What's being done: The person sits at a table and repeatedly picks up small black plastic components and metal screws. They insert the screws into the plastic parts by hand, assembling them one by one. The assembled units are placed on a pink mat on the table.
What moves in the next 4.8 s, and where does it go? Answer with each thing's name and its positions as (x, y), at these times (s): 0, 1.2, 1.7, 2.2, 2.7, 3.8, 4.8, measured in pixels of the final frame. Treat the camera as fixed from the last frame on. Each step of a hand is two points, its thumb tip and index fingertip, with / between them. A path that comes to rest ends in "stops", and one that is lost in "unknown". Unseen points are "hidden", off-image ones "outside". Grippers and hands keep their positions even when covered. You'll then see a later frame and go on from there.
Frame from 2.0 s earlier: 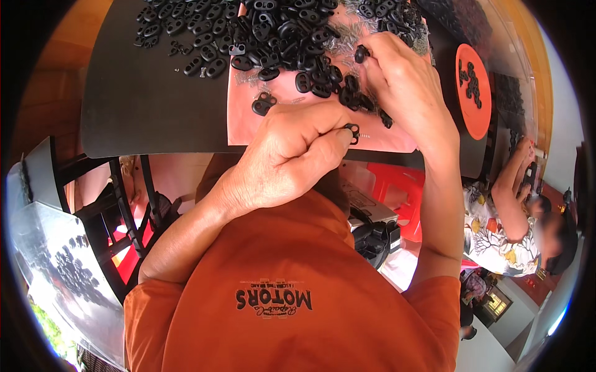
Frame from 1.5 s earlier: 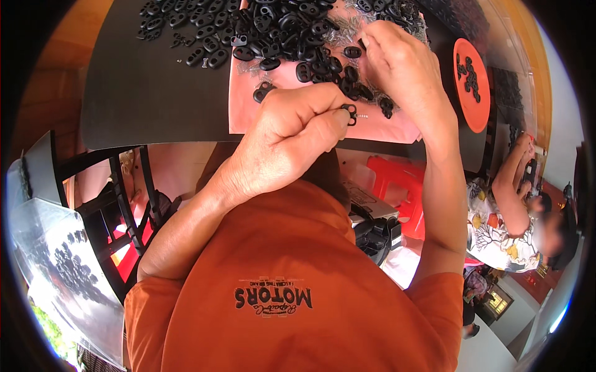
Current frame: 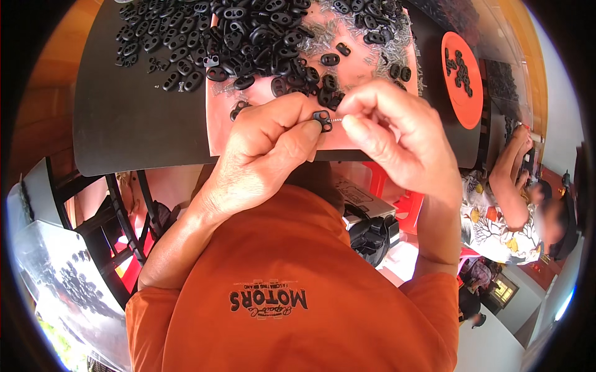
black plastic two-hole insert: (322, 121) (336, 133) (338, 131) (337, 127) (332, 119) (335, 113) (336, 124)
left hand: (313, 123)/(315, 139) (329, 134)/(337, 143) (332, 132)/(340, 140) (329, 130)/(333, 141) (329, 121)/(321, 146) (328, 117)/(323, 139) (327, 129)/(325, 145)
right hand: (348, 119)/(356, 117) (355, 135)/(356, 131) (357, 133)/(358, 129) (382, 102)/(388, 102) (381, 90)/(384, 87) (349, 119)/(351, 110) (354, 118)/(358, 118)

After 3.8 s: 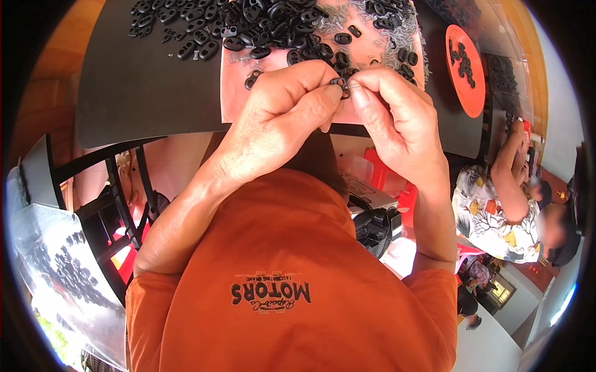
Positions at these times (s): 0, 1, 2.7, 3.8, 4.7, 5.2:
black plastic two-hole insert: (340, 87) (341, 99) (341, 92) (342, 96) (330, 80) (328, 85)
left hand: (333, 91)/(328, 113) (332, 104)/(330, 119) (336, 93)/(328, 116) (336, 95)/(329, 120) (320, 80)/(325, 97) (323, 85)/(322, 107)
right hand: (354, 95)/(355, 86) (358, 93)/(362, 95) (381, 27)/(383, 22) (366, 39)/(367, 31) (362, 40)/(362, 34) (372, 54)/(375, 48)

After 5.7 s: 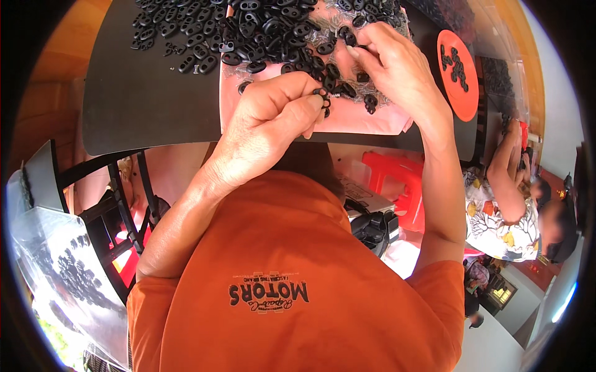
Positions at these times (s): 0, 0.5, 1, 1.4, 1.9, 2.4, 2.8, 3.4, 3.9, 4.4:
left hand: (318, 99)/(317, 119) (319, 97)/(317, 120) (320, 102)/(312, 124) (317, 108)/(312, 126) (317, 107)/(313, 125) (318, 109)/(311, 125) (319, 108)/(311, 127) (314, 107)/(307, 127) (312, 108)/(305, 130) (306, 98)/(303, 124)
right hand: (360, 48)/(370, 42) (351, 44)/(353, 37) (358, 38)/(356, 29) (368, 61)/(363, 49) (348, 55)/(353, 47) (342, 62)/(349, 57) (345, 65)/(354, 60) (354, 50)/(355, 41) (366, 53)/(369, 47) (367, 65)/(368, 59)

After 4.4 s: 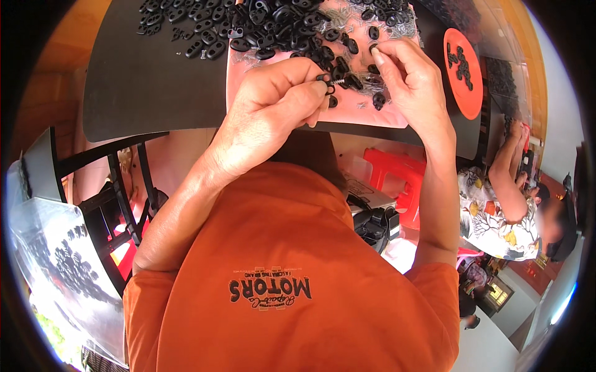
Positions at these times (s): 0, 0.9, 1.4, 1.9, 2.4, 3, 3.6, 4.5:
black plastic two-hole insert: (326, 85) (336, 96) (346, 94) (351, 93) (353, 93) (337, 71) (340, 74) (354, 94)
small metal spring: hidden hidden hidden hidden hidden (349, 71) (349, 74) (367, 88)
left hand: (321, 84)/(317, 109) (331, 96)/(329, 116) (340, 94)/(332, 114) (344, 93)/(337, 113) (346, 93)/(341, 113) (330, 72)/(352, 73) (332, 74)/(354, 74) (347, 97)/(350, 113)
right hand: (378, 57)/(380, 52) (373, 34)/(375, 35) (389, 34)/(387, 30) (372, 28)/(373, 31) (361, 26)/(371, 28) (371, 81)/(375, 75) (368, 84)/(370, 69) (378, 77)/(372, 77)

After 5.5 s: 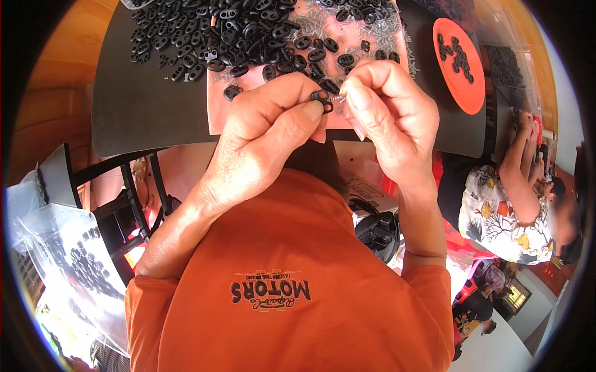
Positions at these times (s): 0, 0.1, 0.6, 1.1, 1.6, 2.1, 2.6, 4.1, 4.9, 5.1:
black plastic two-hole insert: (322, 100) (322, 100) (322, 99) (336, 110) (333, 104) (337, 109) (332, 110) (315, 103) (302, 88) (301, 87)
small metal spring: (337, 98) (337, 96) (337, 97) (352, 107) (348, 100) (352, 106) (348, 107) hidden hidden hidden
left hand: (315, 107)/(319, 121) (314, 106)/(319, 121) (314, 105)/(317, 124) (328, 112)/(332, 128) (319, 108)/(328, 121) (327, 112)/(331, 128) (322, 114)/(327, 130) (310, 106)/(314, 121) (297, 89)/(299, 107) (297, 90)/(286, 110)
right hand: (357, 86)/(346, 90) (359, 87)/(348, 89) (360, 100)/(351, 96) (372, 103)/(362, 104) (380, 100)/(375, 109) (369, 101)/(361, 100) (375, 97)/(365, 95) (329, 84)/(337, 89) (341, 21)/(339, 18) (310, 21)/(312, 14)

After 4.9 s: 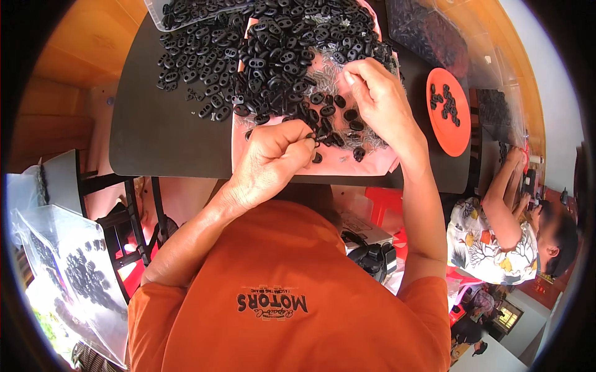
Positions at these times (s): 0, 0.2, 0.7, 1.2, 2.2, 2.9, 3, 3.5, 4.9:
black plastic two-hole insert: (312, 140) (311, 140) (311, 144) (313, 145) (314, 145) (328, 156) (331, 158) (333, 155) (322, 159)
black oval plastic shell: hidden hidden hidden hidden (312, 75) (332, 125) (331, 125) (330, 127) (316, 137)
left hand: (308, 141)/(308, 156) (308, 142)/(298, 158) (303, 146)/(301, 160) (302, 147)/(301, 160) (304, 147)/(301, 159) (320, 161)/(316, 170) (322, 163)/(320, 171) (325, 160)/(328, 168) (314, 160)/(321, 170)
right hand: (348, 78)/(346, 74) (322, 76)/(324, 68) (351, 89)/(347, 76) (324, 73)/(324, 66) (316, 77)/(323, 70) (334, 124)/(326, 113) (333, 124)/(326, 112) (340, 116)/(325, 112) (324, 135)/(318, 130)

